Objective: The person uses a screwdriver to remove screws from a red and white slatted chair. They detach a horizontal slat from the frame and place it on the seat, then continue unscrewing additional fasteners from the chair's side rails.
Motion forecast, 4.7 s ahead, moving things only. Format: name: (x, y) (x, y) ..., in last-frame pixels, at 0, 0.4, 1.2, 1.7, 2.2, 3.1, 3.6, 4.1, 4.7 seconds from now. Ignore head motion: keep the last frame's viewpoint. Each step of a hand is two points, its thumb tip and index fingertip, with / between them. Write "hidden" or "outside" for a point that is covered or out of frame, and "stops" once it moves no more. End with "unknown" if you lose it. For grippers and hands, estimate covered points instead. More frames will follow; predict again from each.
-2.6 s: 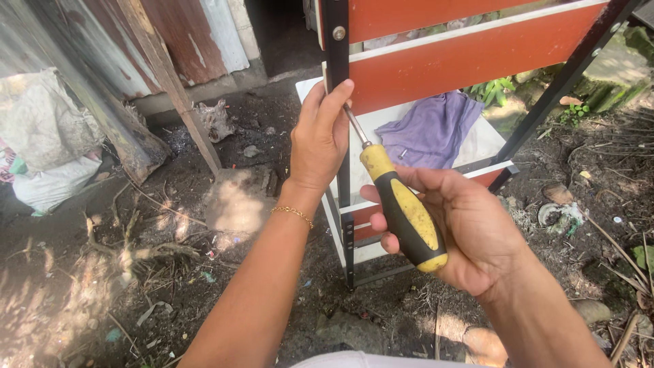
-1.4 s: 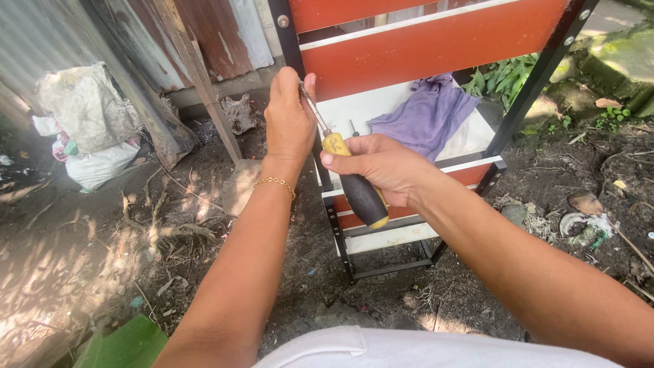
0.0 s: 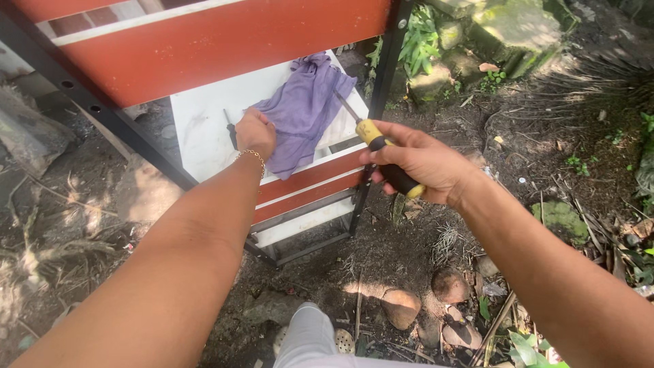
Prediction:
yellow and black screwdriver: (382, 151) (458, 124) (466, 96) (460, 87) (450, 76) (451, 84) (460, 90) (443, 109) (455, 94)
silver screw: (403, 24) (403, 24) (403, 24) (416, 25) (404, 21) hidden hidden hidden hidden
left hand: (272, 127)/(265, 125) (326, 82)/(311, 75) (400, 34)/(396, 30) (405, 26)/(400, 32) (416, 21)/(412, 40) (402, 22)/(402, 33) (408, 18)/(412, 29) stops
right hand: (376, 158)/(369, 128) (461, 121)/(452, 97) (482, 78)/(455, 78) (460, 102)/(458, 82) (451, 97)/(464, 67) (443, 105)/(464, 75) (455, 117)/(467, 92) (457, 95)/(434, 99) (464, 87)/(436, 78)

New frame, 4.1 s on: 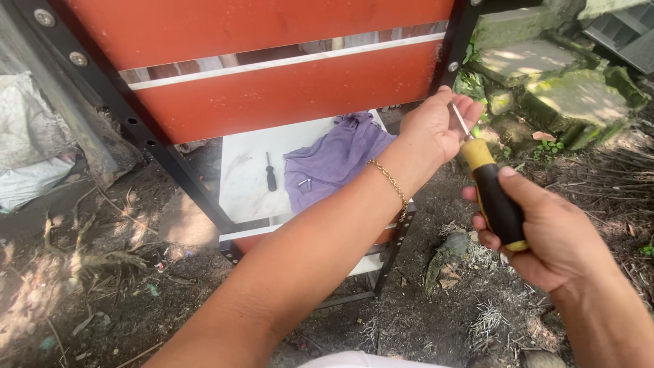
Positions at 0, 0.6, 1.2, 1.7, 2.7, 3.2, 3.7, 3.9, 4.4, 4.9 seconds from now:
yellow and black screwdriver: (487, 182) (502, 170) (500, 171) (498, 180) (514, 172) (524, 198) (516, 177) (515, 168) (523, 149) (529, 145)
silver screw: hidden hidden hidden hidden (448, 88) (384, 130) (332, 165) (314, 177) stops
silver screw: (454, 66) (454, 66) (454, 66) (454, 66) (454, 66) (454, 66) (454, 66) (454, 66) (466, 60) (468, 58)
left hand: (447, 86)/(454, 93) (451, 83)/(456, 89) (450, 81)/(454, 90) (449, 76)/(463, 90) (445, 86)/(453, 104) (344, 170)/(338, 177) (359, 169)/(338, 158) (366, 112)/(365, 111) (364, 96)/(362, 91) (367, 85)/(363, 79)
right hand: (505, 170)/(477, 169) (514, 166)/(481, 150) (515, 164)/(467, 164) (515, 163)/(489, 160) (542, 171)/(514, 171) (558, 198)/(523, 207) (542, 183)/(507, 183) (555, 173)/(515, 167) (565, 155)/(499, 146) (569, 156)/(507, 144)

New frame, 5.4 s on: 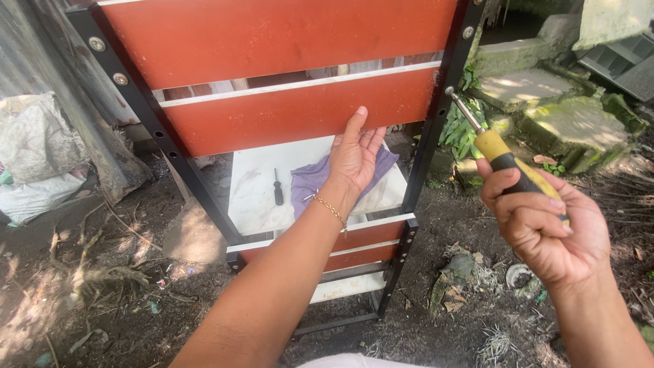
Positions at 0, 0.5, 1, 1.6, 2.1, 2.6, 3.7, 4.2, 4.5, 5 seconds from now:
yellow and black screwdriver: (503, 162) (494, 154) (505, 171) (491, 167) (502, 169) (497, 162) (497, 150) (482, 154) (475, 177) (491, 169)
narrow red slat: (302, 110) (299, 114) (302, 115) (299, 115) (301, 117) (298, 116) (295, 117) (297, 116) (294, 117) (289, 117)
left hand: (363, 113)/(360, 108) (362, 112)/(361, 109) (356, 106)/(366, 104) (355, 104)/(368, 104) (361, 104)/(366, 102) (436, 103)/(433, 96) (442, 97)/(430, 95) (440, 98)/(427, 92) (438, 100)/(427, 96) (437, 100)/(430, 99)
right hand: (539, 170)/(485, 162) (489, 182)/(506, 145) (529, 176)/(500, 169) (510, 163)/(477, 164) (528, 169)/(488, 164) (510, 165)/(472, 167) (493, 183)/(509, 159) (503, 173)/(512, 163) (501, 162)/(470, 185) (512, 162)/(508, 150)

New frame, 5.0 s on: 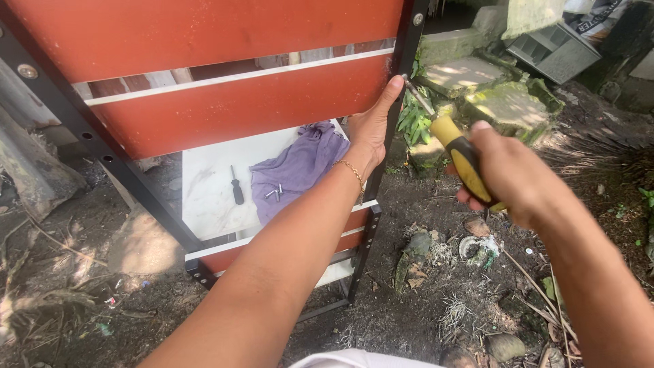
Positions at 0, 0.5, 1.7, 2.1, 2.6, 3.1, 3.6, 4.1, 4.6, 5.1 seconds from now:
yellow and black screwdriver: (456, 148) (456, 155) (469, 100) (435, 68) (436, 65) (436, 77) (440, 164) (301, 166) (319, 180) (319, 180)
narrow red slat: (245, 105) (251, 104) (250, 104) (251, 105) (254, 100) (256, 108) (250, 104) (265, 106) (255, 112) (253, 102)
left hand: (399, 81)/(391, 81) (402, 82)/(389, 80) (396, 87)/(391, 80) (390, 93)/(390, 89) (392, 99)/(394, 96) (393, 102)/(396, 100) (387, 105)/(392, 101) (381, 108)/(385, 105) (385, 110)/(389, 114) (385, 110)/(390, 111)
right hand: (475, 139)/(470, 128) (450, 161)/(455, 147) (438, 101)/(437, 112) (412, 77)/(415, 84) (417, 83)/(428, 79) (414, 78)/(416, 83) (449, 157)/(433, 170) (313, 197)/(320, 193) (429, 83)/(433, 89) (413, 87)/(417, 87)

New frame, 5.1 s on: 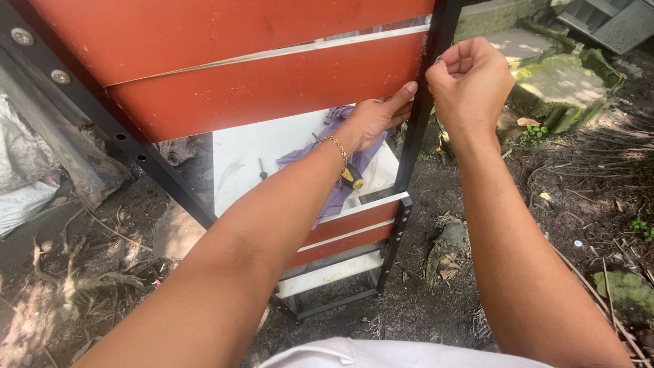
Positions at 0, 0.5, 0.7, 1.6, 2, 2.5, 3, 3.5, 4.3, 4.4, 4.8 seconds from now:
narrow red slat: (271, 86) (272, 89) (271, 88) (273, 90) (272, 89) (274, 89) (272, 89) (274, 78) (236, 119) (238, 130) (250, 151)
silver screw: (440, 59) hidden hidden hidden hidden hidden hidden (453, 63) (333, 158) hidden hidden
left hand: (410, 88)/(415, 90) (415, 86)/(420, 85) (416, 88)/(420, 87) (415, 84)/(419, 85) (416, 85)/(420, 84) (417, 83)/(421, 83) (417, 83)/(419, 79) (415, 81)/(420, 77) (269, 164)/(277, 163) (263, 172)/(273, 171) (264, 198)/(273, 191)
right hand: (442, 62)/(446, 60) (443, 56)/(447, 55) (441, 56)/(450, 55) (441, 62)/(443, 60) (441, 51)/(445, 58) (440, 48)/(446, 56) (440, 50)/(449, 58) (456, 71)/(452, 62) (337, 160)/(334, 162) (327, 162)/(323, 159) (299, 191)/(294, 184)

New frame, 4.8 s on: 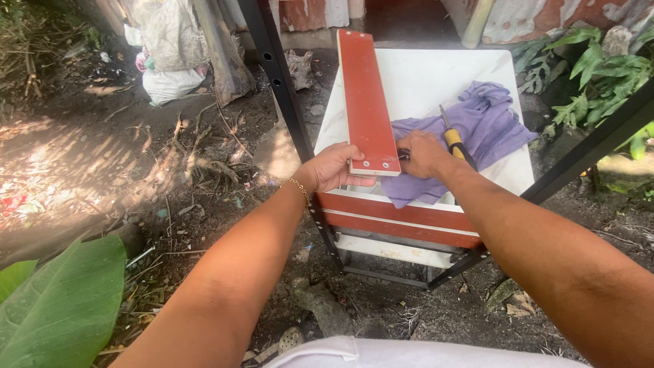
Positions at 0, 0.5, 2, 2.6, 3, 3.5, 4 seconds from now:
yellow and black screwdriver: (456, 143) (456, 143) (456, 143) (456, 143) (456, 143) (446, 143) (482, 148)
narrow red slat: (367, 102) (387, 108) (388, 114) (387, 111) (388, 113) (389, 114) (397, 100)
left hand: (361, 154)/(372, 151) (373, 159)/(384, 158) (377, 163)/(376, 141) (386, 173)/(373, 144) (387, 174)/(372, 143) (401, 177)/(380, 153) (449, 141)/(437, 113)
right hand: (396, 161)/(393, 152) (411, 165)/(412, 156) (416, 164)/(426, 161) (417, 167)/(423, 172) (418, 167)/(431, 174) (436, 163)/(454, 149) (488, 155)/(496, 152)

